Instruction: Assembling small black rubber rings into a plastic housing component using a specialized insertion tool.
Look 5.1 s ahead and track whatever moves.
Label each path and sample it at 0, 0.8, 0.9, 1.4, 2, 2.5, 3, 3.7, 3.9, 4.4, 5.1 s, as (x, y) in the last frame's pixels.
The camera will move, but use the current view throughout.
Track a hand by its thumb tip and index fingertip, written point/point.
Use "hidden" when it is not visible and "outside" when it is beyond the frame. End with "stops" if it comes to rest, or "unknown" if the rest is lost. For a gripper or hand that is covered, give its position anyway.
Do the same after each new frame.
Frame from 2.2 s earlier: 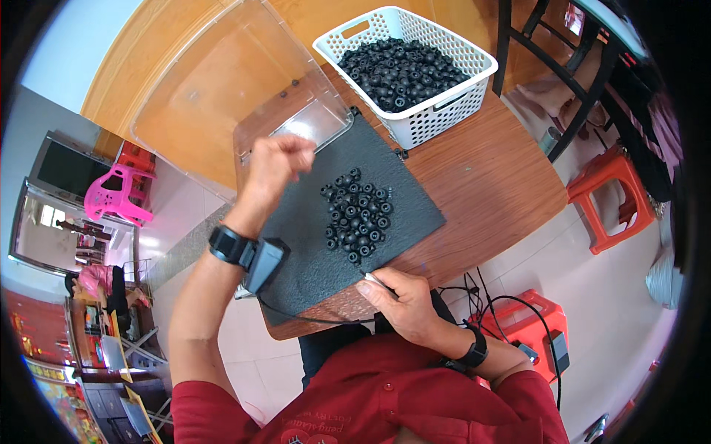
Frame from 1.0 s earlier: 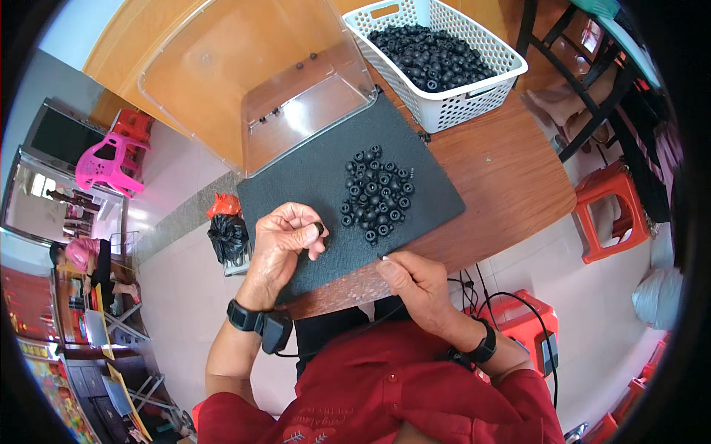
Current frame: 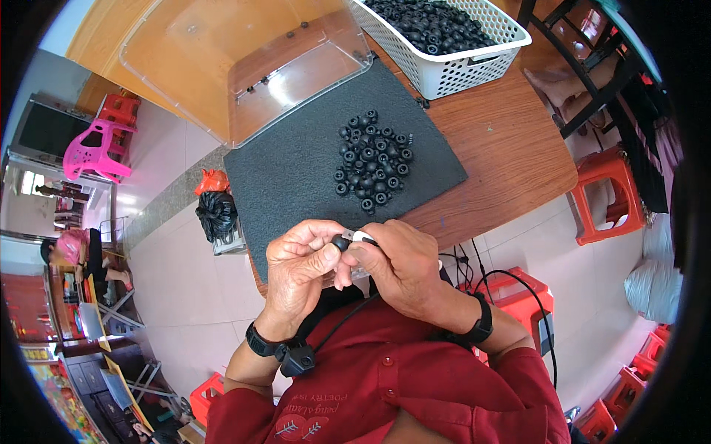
white utility knife: (366, 239) (366, 246) (366, 245) (368, 250) (378, 246) (395, 237) stops
small black rounded cap: (340, 242) (342, 248) (342, 247) (347, 246) (348, 249) (346, 201) hidden hidden hidden hidden hidden
small black rounded cap: hidden hidden hidden hidden hidden hidden hidden hidden hidden (316, 160) (325, 218)
left hand: (328, 253)/(337, 235) (331, 259)/(337, 242) (332, 257)/(338, 242) (333, 255)/(348, 247) (339, 260)/(345, 242) (336, 201)/(345, 204) outside (339, 140)/(334, 137) (331, 146)/(329, 136) (308, 173)/(312, 160) (331, 230)/(330, 214)
right hand: (349, 253)/(366, 252) (347, 264)/(369, 247) (349, 262)/(369, 246) (350, 261)/(370, 254) (354, 255)/(363, 256) (374, 242)/(378, 242) (376, 239)/(379, 238) (375, 242)/(377, 237) (375, 243)/(377, 236) (374, 244)/(376, 236) (374, 246)/(375, 243)

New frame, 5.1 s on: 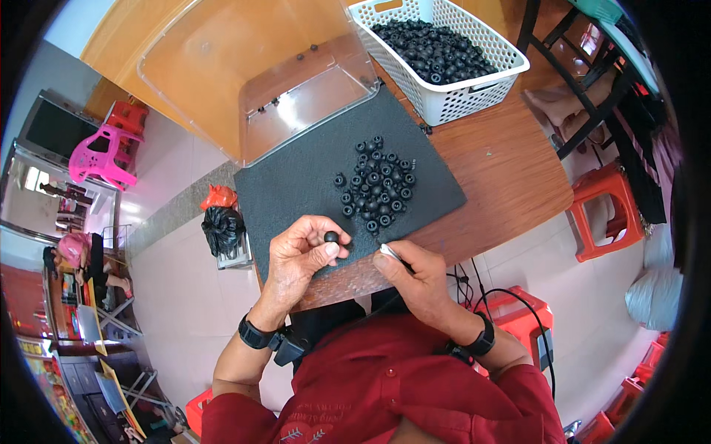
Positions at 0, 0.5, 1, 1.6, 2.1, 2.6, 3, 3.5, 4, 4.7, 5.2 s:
white utility knife: (393, 256) (368, 262) (368, 262) (368, 267) (369, 272) (376, 261) (371, 268) (373, 270) (372, 278) (385, 272) (389, 261)
small black rounded cap: (331, 238) (341, 261) (348, 266) (347, 268) (347, 273) (347, 266) (347, 268) (350, 270) (352, 271) (355, 275) (343, 209)
left hand: (336, 249)/(335, 234) (339, 280)/(337, 252) (341, 278)/(341, 256) (337, 277)/(341, 259) (338, 282)/(342, 267) (338, 274)/(345, 263) (338, 276)/(343, 262) (341, 279)/(346, 264) (343, 280)/(351, 269) (350, 285)/(355, 268) (333, 205)/(340, 209)
right hand: (377, 265)/(378, 262) (358, 274)/(363, 266) (358, 275)/(364, 270) (351, 283)/(371, 276) (348, 286)/(372, 268) (356, 277)/(373, 262) (350, 285)/(372, 267) (355, 282)/(378, 272) (353, 287)/(378, 285) (363, 278)/(369, 280) (369, 266)/(377, 271)

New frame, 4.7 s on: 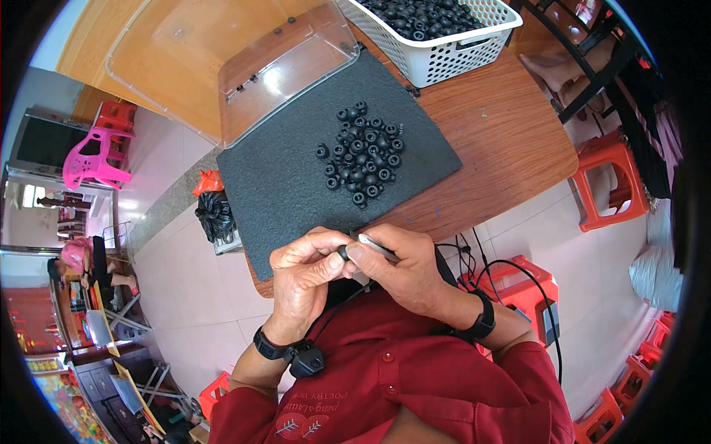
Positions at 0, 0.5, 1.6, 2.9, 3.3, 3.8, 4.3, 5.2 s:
white utility knife: (375, 248) (381, 235) (380, 237) (382, 236) (380, 235) (365, 230) (352, 235) (353, 237)
small black rounded cap: (343, 252) (328, 181) hidden hidden hidden hidden hidden hidden
small black rounded cap: (322, 152) (322, 152) (322, 152) (315, 161) (311, 161) (315, 216) (320, 237) (326, 243)
left hand: (339, 263)/(343, 245) (317, 178)/(325, 182) (310, 143)/(312, 138) (318, 172)/(315, 158) (309, 171)/(308, 161) (317, 225)/(319, 211) (317, 247)/(323, 229) (322, 253)/(326, 234)
right hand: (351, 255)/(359, 257) (359, 242)/(369, 247) (359, 244)/(376, 250) (362, 245)/(366, 241) (362, 246)/(366, 242) (362, 244)/(362, 243) (342, 248)/(349, 245) (341, 253)/(358, 248)

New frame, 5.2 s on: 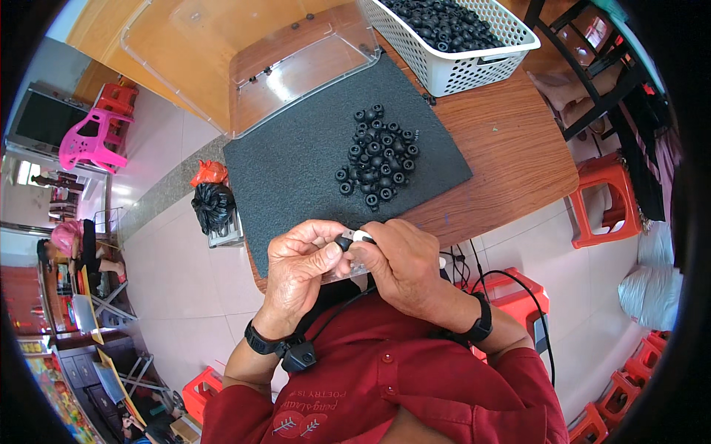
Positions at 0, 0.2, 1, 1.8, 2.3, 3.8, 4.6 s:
white utility knife: (366, 238) (365, 240) (368, 246) (376, 234) (378, 240) (394, 243) (388, 244)
small black rounded cap: (345, 188) (345, 188) (345, 188) (345, 188) (345, 188) (344, 190) (337, 206)
left hand: (333, 252)/(337, 233) (335, 253)/(338, 235) (334, 255)/(343, 240) (338, 250)/(346, 238) (347, 256)/(347, 240) (332, 208)/(336, 191) (329, 213)/(335, 199)
right hand: (352, 253)/(369, 249) (351, 255)/(369, 252) (345, 263)/(377, 255) (356, 249)/(369, 247) (358, 250)/(367, 245) (376, 252)/(380, 242) (372, 256)/(376, 245)

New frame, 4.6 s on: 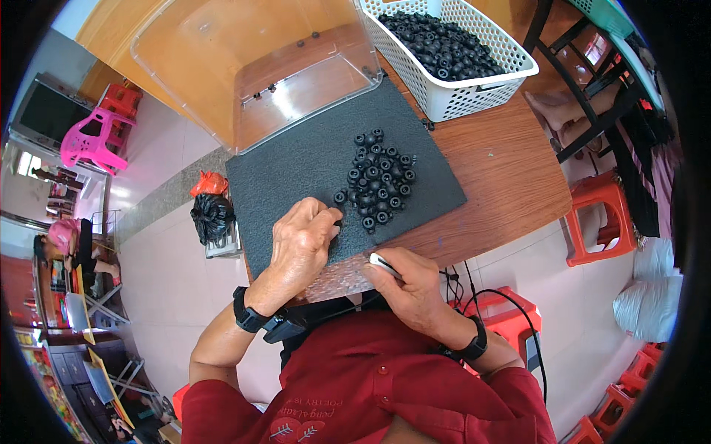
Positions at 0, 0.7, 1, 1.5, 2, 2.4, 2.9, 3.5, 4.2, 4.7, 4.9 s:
white utility knife: (383, 264) (383, 265) (382, 264) (383, 262) (363, 260) (360, 259) (362, 263) (364, 268) (372, 257) (370, 263) (374, 267)
small black rounded cap: (336, 226) (318, 210) (323, 219) (326, 236) (333, 258) (336, 261) (339, 264) (342, 270) (341, 263) (344, 268) (345, 272)
left hand: (327, 232)/(334, 219) (313, 221)/(308, 206) (317, 228)/(316, 215) (330, 248)/(322, 238) (328, 270)/(332, 251) (330, 274)/(333, 253) (332, 275)/(337, 256) (332, 279)/(337, 261) (334, 271)/(342, 257) (339, 282)/(340, 261) (343, 285)/(343, 265)
right hand: (367, 275)/(371, 265) (366, 275)/(370, 263) (366, 273)/(371, 263) (365, 272)/(370, 263) (349, 274)/(357, 265) (347, 273)/(357, 265) (345, 277)/(361, 264) (339, 287)/(367, 259) (355, 269)/(371, 265) (346, 278)/(367, 277) (351, 276)/(364, 274)

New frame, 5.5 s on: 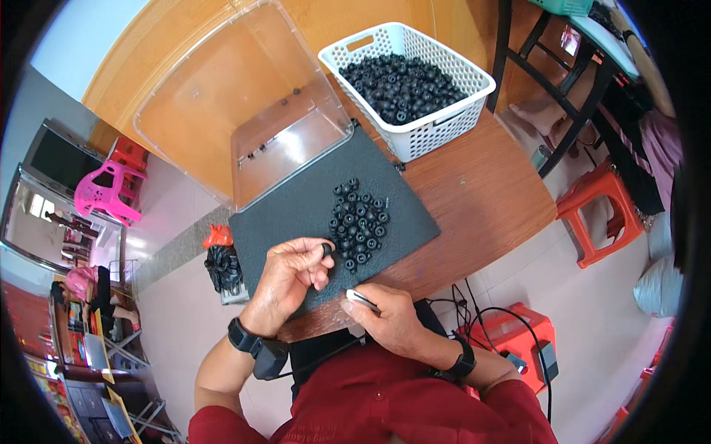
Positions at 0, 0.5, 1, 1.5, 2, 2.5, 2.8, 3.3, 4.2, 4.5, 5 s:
white utility knife: (361, 300) (363, 295) (362, 295) (364, 293) (365, 292) (353, 290) (335, 303) (330, 304) (331, 309) (332, 312) (340, 302)
small black rounded cap: (324, 243) (324, 243) (324, 243) (321, 239) (314, 259) (308, 284) (302, 309) (300, 310) (304, 315) (307, 310) (303, 309)
left hand: (315, 249)/(324, 252) (334, 69)/(329, 71) (309, 232)/(307, 223) (327, 252)/(324, 233) (316, 264)/(313, 254) (315, 288)/(312, 278) (305, 313)/(312, 297) (306, 314)/(311, 299) (306, 319)/(315, 307) (305, 314)/(316, 305) (303, 316)/(310, 299)
right hand: (344, 306)/(351, 303) (349, 302)/(355, 300) (346, 304)/(352, 300) (348, 303)/(353, 295) (349, 300)/(355, 295) (348, 300)/(354, 299) (326, 313)/(332, 309) (320, 313)/(328, 312) (318, 319)/(335, 310) (318, 321)/(337, 316) (320, 314)/(332, 309)

